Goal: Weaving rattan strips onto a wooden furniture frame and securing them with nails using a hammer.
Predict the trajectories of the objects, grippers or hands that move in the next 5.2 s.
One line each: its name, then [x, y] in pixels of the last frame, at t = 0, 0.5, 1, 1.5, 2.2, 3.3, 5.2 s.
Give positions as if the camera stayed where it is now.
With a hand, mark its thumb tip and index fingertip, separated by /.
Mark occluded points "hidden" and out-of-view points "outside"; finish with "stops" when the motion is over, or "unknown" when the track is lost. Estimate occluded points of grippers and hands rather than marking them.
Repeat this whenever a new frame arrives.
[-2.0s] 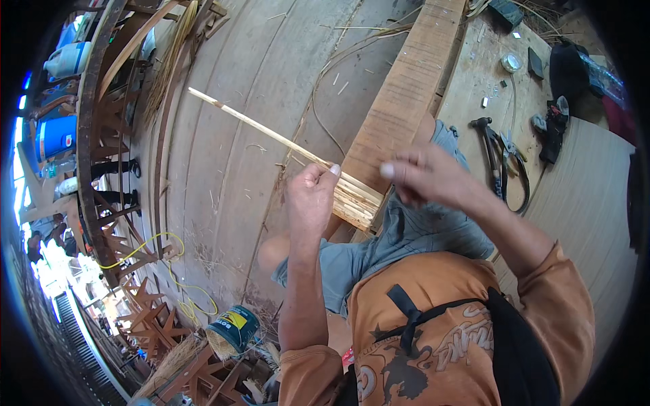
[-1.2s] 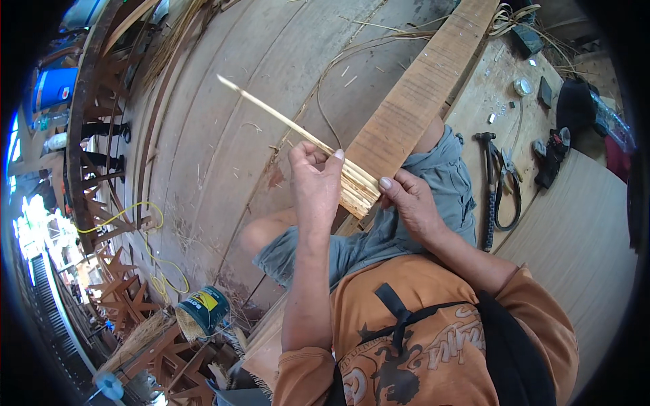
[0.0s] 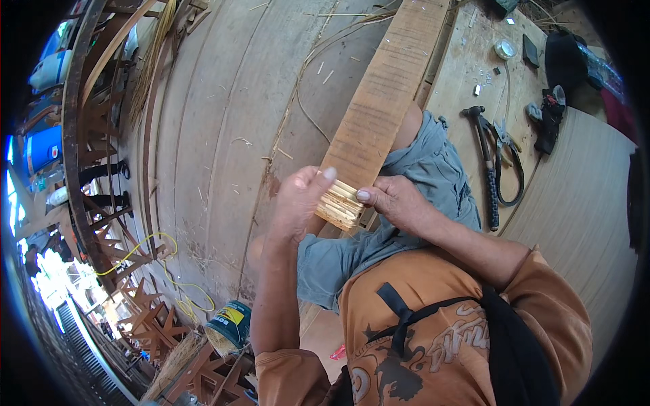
long curved wooden plank: [388, 86] [389, 83] [383, 79] [407, 61] [397, 79] [397, 14] [373, 83]
pale rattan strip: [345, 188] [392, 200] [346, 191] [305, 154] [302, 164] [255, 155] [280, 191]
left hand: [329, 170]/[336, 177] [332, 171]/[337, 173] [325, 174]/[313, 160] [325, 164]/[323, 158] [317, 162]/[321, 163] [269, 156]/[276, 156] [307, 207]/[300, 201]
right hand: [356, 192]/[363, 202] [417, 215]/[424, 232] [370, 218]/[384, 213] [303, 131]/[335, 149] [362, 186]/[369, 204] outside [398, 38]/[395, 40]

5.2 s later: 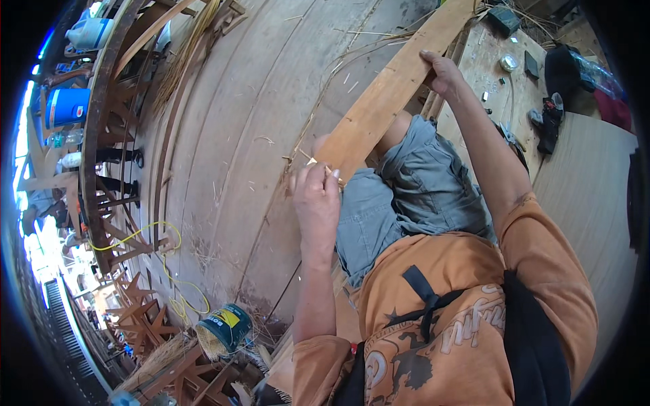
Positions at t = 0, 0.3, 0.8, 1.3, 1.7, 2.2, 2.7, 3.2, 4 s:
long curved wooden plank: [400, 79] [395, 89] [390, 94] [392, 95] [395, 84] [400, 69] [400, 73] [395, 82] [378, 91]
pale rattan strip: [313, 160] [323, 173] [326, 173] [323, 169] [319, 173] [308, 177] [308, 177] [316, 168] [321, 162]
left hand: [337, 177]/[330, 172] [328, 176]/[326, 172] [336, 176]/[326, 173] [335, 175]/[285, 167] [328, 175]/[294, 162] [316, 178]/[287, 164] [315, 179]/[288, 166] [326, 173]/[287, 167] [337, 171]/[292, 156]
right hand: [420, 49]/[417, 51] [422, 52]/[418, 56] [426, 50]/[422, 54] [427, 51]/[423, 54] [426, 53]/[415, 62] [496, 96]/[495, 93] [483, 92]/[485, 92] [502, 87]/[500, 83] [327, 153]/[322, 150]

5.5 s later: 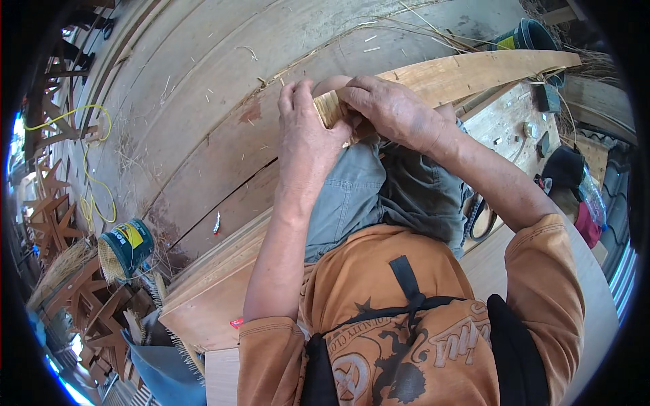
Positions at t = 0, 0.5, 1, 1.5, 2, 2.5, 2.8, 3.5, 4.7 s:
long curved wooden plank: [447, 79] [446, 78] [453, 75] [428, 81] [443, 79] [439, 81] [439, 82] [431, 85] [433, 88]
hammer with dark wrapped handle: [488, 197] [488, 197] [488, 197] [488, 197] [481, 189] [502, 171] [407, 144] [397, 143] [395, 140]
small metal nail: hidden hidden [347, 103] [333, 101] [335, 101] [336, 101] [340, 100] hidden hidden
left hand: [344, 119]/[306, 82] [350, 116]/[305, 82] [352, 119]/[302, 84] [332, 118]/[292, 86] [343, 112]/[321, 120] [345, 116]/[323, 119] [353, 119]/[328, 120] [350, 120]/[323, 123] [350, 120]/[327, 118]
right hand: [357, 122]/[346, 100] [359, 121]/[343, 93] [377, 80]/[370, 66] [466, 91]/[469, 80] [470, 197]/[483, 192] [490, 194]/[484, 168] [416, 196]/[419, 171] [402, 189]/[409, 158] [402, 175]/[406, 165]

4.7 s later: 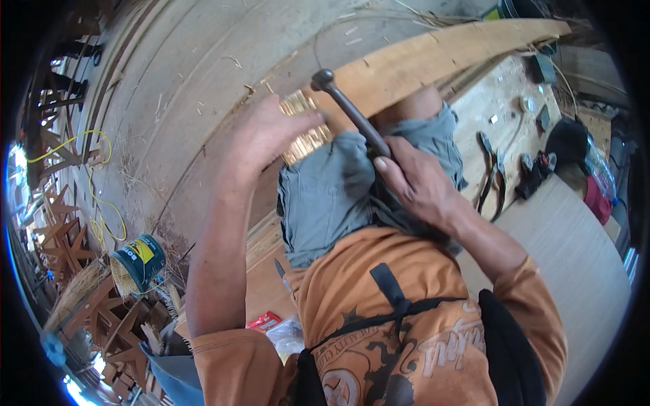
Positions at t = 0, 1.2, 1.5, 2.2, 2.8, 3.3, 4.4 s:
long curved wooden plank: [406, 67] [413, 55] [411, 57] [409, 57] [411, 58] [409, 56] [396, 67]
hammer with dark wrapped handle: [366, 128] [378, 228] stops
left hand: [321, 114]/[301, 115] [324, 118]/[292, 117] [323, 119]/[291, 117] [320, 120]/[288, 119] [332, 122]/[293, 122] [331, 116]/[293, 120] [328, 116]/[296, 126]
right hand: [379, 164]/[385, 152] [332, 101]/[317, 90] [334, 105]/[323, 95] [331, 106]/[321, 92] [330, 106]/[317, 95] [339, 115]/[315, 92] [388, 246]/[389, 224]

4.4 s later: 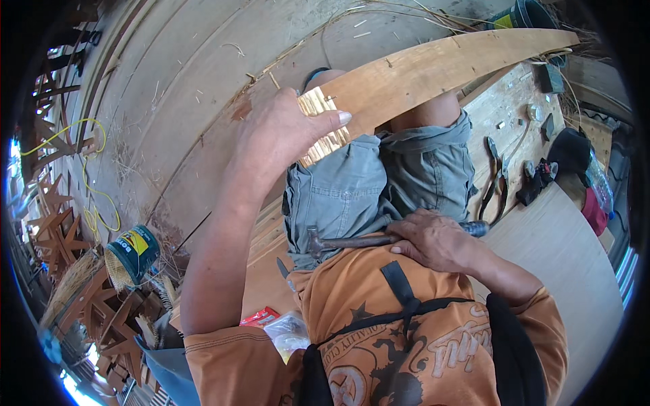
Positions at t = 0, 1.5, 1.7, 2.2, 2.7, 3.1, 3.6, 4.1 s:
long curved wooden plank: [416, 74] [425, 72] [431, 66] [439, 64] [432, 64] [437, 66] [430, 66] [425, 67]
pale rattan strip: [327, 103] [325, 104] [319, 107] [321, 102] [321, 103] [326, 108] [329, 118] [323, 111]
hammer with dark wrapped handle: [386, 240] [397, 219] [385, 235] stops
left hand: [343, 120]/[306, 127] [339, 120]/[300, 120] [332, 124]/[285, 106] [327, 121]/[279, 84] [325, 116]/[273, 79] [310, 115]/[299, 95] [316, 102]/[314, 96] [310, 96]/[311, 93]
right hand: [395, 254]/[397, 232] [407, 240]/[411, 221] [387, 213]/[388, 196] [353, 153]/[345, 127] [357, 153]/[345, 128] [354, 157]/[343, 130] [351, 155]/[341, 127] [348, 156]/[338, 127]

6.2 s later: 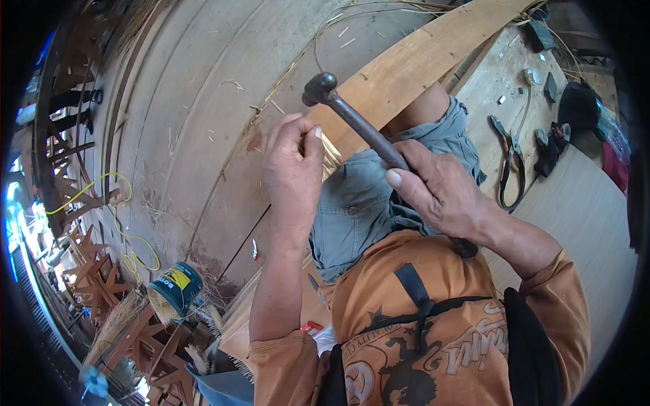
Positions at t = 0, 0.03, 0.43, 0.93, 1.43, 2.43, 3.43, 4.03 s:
hammer with dark wrapped handle: [384, 148] [383, 150] [385, 155] [395, 152] [392, 145] [397, 147] [398, 163] [398, 154]
right hand: [388, 174]/[394, 169] [388, 174]/[393, 168] [387, 178]/[396, 167] [389, 167]/[402, 169] [392, 165]/[407, 166] [394, 164]/[408, 165] [395, 179]/[404, 173] [397, 172]/[411, 171]

